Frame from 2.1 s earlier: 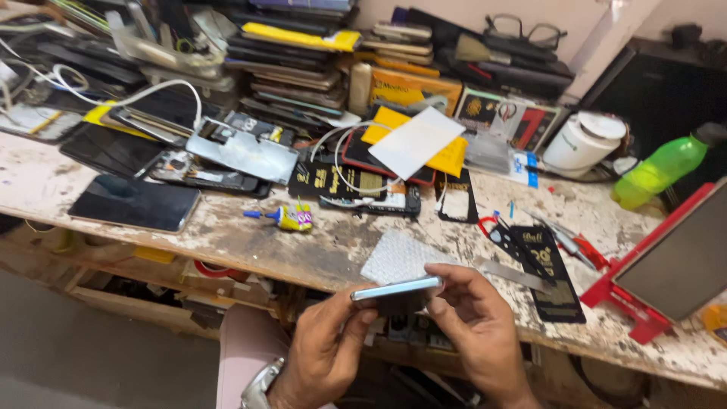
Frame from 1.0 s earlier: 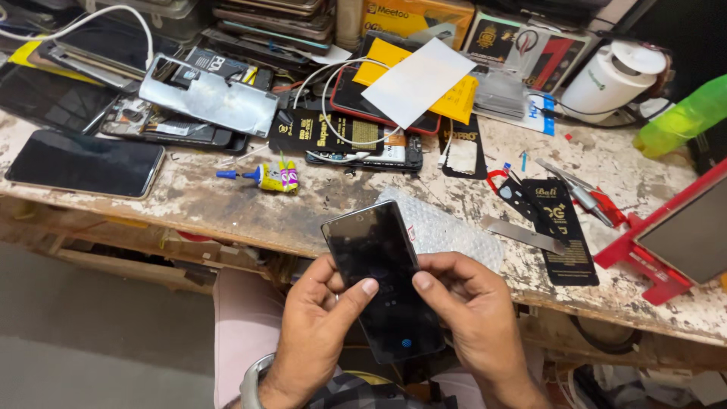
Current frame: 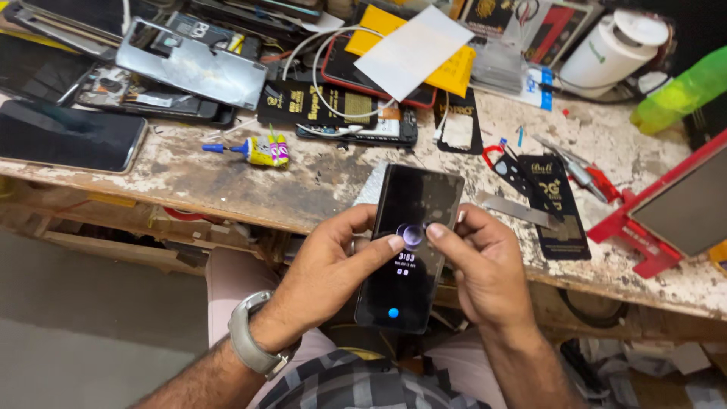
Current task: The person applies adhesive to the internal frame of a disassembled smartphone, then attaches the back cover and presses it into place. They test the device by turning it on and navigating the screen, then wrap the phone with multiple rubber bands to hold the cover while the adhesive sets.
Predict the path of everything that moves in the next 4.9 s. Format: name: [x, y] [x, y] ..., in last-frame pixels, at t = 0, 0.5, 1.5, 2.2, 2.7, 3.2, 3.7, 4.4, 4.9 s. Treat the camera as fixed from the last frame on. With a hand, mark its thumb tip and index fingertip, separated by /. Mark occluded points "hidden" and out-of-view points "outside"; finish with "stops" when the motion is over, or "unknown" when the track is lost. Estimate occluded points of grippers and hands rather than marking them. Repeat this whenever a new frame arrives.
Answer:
light blue Vivo smartphone: [409, 249] [425, 233] [419, 234] [418, 238] [414, 240] [405, 243] [384, 251] [373, 239] [376, 242]
left hand: [391, 246]/[403, 229] [404, 295]/[407, 265] [400, 295]/[404, 263] [384, 297]/[399, 269] [398, 283]/[401, 254] [402, 265]/[399, 249] [356, 226]/[375, 221] [340, 220]/[361, 214] [348, 223]/[365, 216]
right hand: [435, 229]/[430, 218] [454, 219]/[449, 207] [463, 213]/[445, 209] [460, 214]/[444, 213] [455, 217]/[439, 213] [442, 227]/[430, 226] [419, 225]/[415, 218] [409, 266]/[417, 242] [414, 262]/[420, 236]

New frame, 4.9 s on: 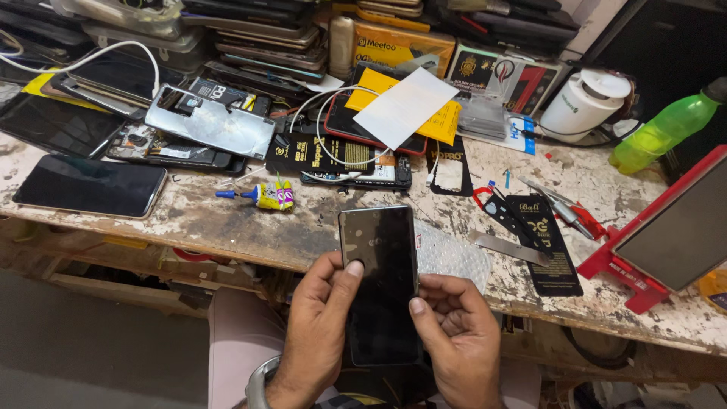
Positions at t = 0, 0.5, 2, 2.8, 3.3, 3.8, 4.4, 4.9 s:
light blue Vivo smartphone: [381, 285] [367, 304] [344, 248] [341, 277] [351, 295] [339, 277] [348, 263] [348, 270]
left hand: [355, 266]/[371, 261] [348, 292]/[355, 279] [324, 249]/[350, 243] [334, 279]/[348, 265] [348, 295]/[361, 288] [328, 283]/[337, 264] [313, 267]/[325, 243] [319, 276]/[330, 242]
right hand: [416, 304]/[422, 280] [394, 317]/[398, 303] [387, 248]/[382, 240] [380, 275]/[378, 264] [366, 275]/[367, 250] [366, 283]/[362, 270] [380, 272]/[379, 266] [377, 276]/[372, 272]

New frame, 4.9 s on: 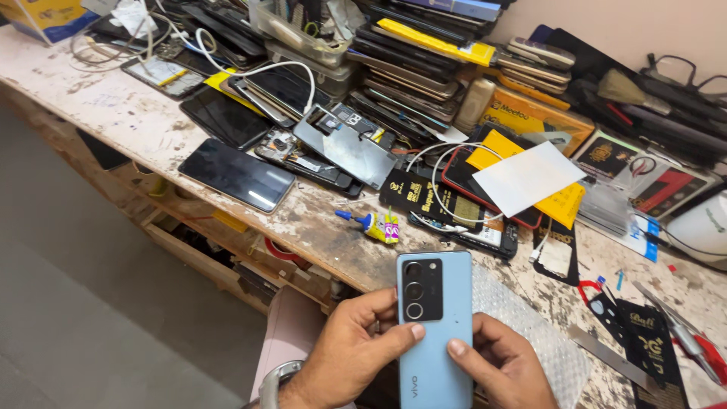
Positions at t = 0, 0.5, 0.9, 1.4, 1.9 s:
light blue Vivo smartphone: [435, 331] [440, 361] [443, 371] [437, 372] [435, 392]
left hand: [419, 332]/[435, 301] [423, 360]/[442, 333] [425, 372]/[442, 355] [417, 383]/[431, 360] [419, 397]/[441, 375]
right hand: [455, 345]/[449, 337] [482, 306]/[474, 298] [487, 315]/[479, 313] [496, 341]/[480, 335] [493, 347]/[481, 337]

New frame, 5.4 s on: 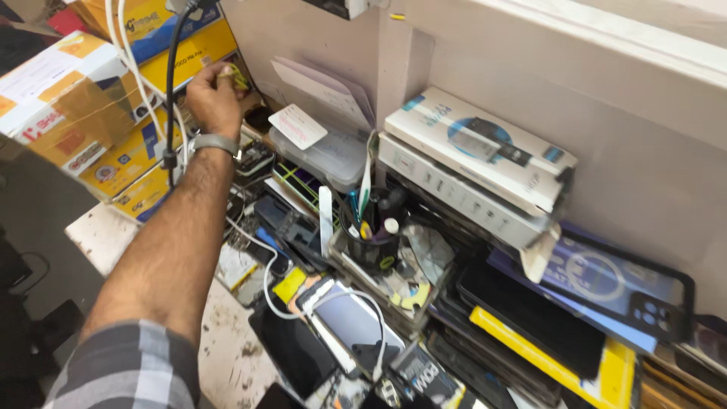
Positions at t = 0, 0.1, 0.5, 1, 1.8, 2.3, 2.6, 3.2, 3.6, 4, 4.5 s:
bunch of yellow-green rubber bands: [236, 77] [235, 77] [256, 306] outside hidden hidden outside stops
left hand: [227, 63]/[231, 61] [221, 65]/[226, 63] [240, 309]/[242, 300] outside outside outside outside outside outside outside outside

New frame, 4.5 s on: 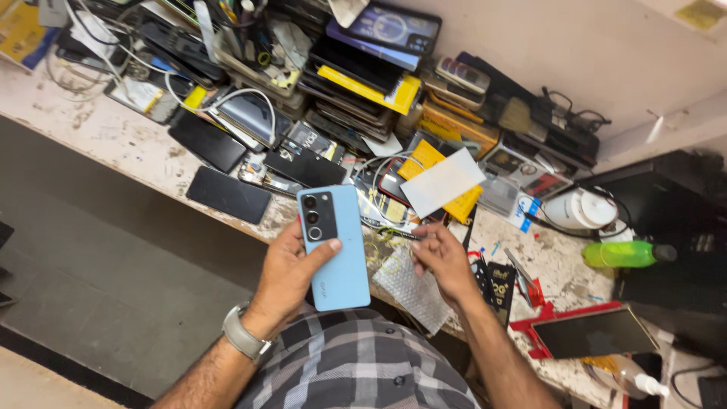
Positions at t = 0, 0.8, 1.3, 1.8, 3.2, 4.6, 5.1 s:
light blue Vivo smartphone: [334, 248] [384, 255] [366, 188] [380, 191] [396, 219] [418, 237] [415, 241]
single green rubber band: [401, 234] [405, 225] [390, 208] [401, 203] [425, 228] hidden hidden
left hand: [337, 245]/[336, 225] [384, 252]/[386, 227] [367, 181]/[363, 159] [381, 185]/[374, 161] [399, 209]/[397, 189] [408, 232]/[408, 200] [410, 228]/[414, 192]
right hand: [415, 246]/[413, 234] [395, 262]/[407, 191] [413, 261]/[400, 251] [410, 244]/[401, 237] [435, 253]/[429, 231] [445, 256]/[456, 229] [451, 253]/[458, 227]

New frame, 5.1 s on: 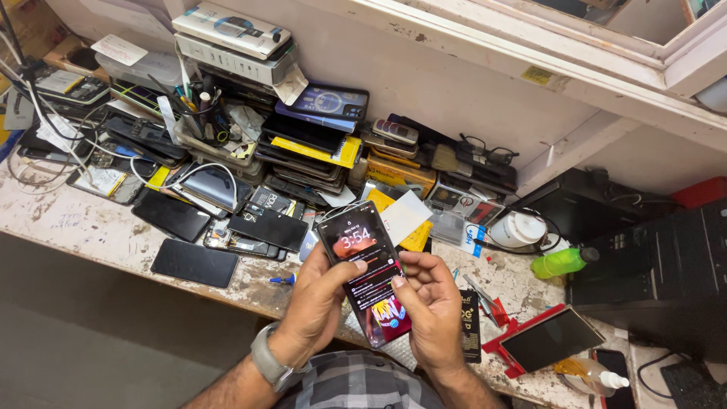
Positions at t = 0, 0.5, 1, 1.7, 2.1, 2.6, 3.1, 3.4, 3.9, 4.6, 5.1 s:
light blue Vivo smartphone: [366, 273] [364, 277] [363, 278] [370, 273] [370, 273] [369, 273] [369, 274] [370, 273] [361, 277] [348, 252] [341, 253]
single green rubber band: hidden hidden hidden [403, 267] [403, 267] [401, 267] [401, 267] [401, 265] [390, 265] [371, 266] [357, 267]
left hand: [357, 260]/[359, 231] [297, 229]/[372, 225] [299, 227]/[372, 225] [356, 259]/[365, 242] [364, 278]/[364, 240] [353, 267]/[364, 238] [351, 269]/[362, 241] [352, 269]/[360, 245] [357, 258]/[358, 241] [327, 260]/[349, 249] [341, 260]/[349, 252]
right hand: [399, 279]/[402, 257] [393, 283]/[396, 261] [392, 284]/[406, 256] [421, 272]/[412, 257] [425, 271]/[412, 257] [425, 271]/[414, 257] [425, 270]/[412, 257] [424, 270]/[412, 256] [388, 285]/[398, 264] [353, 290]/[363, 270] [355, 298]/[357, 274]

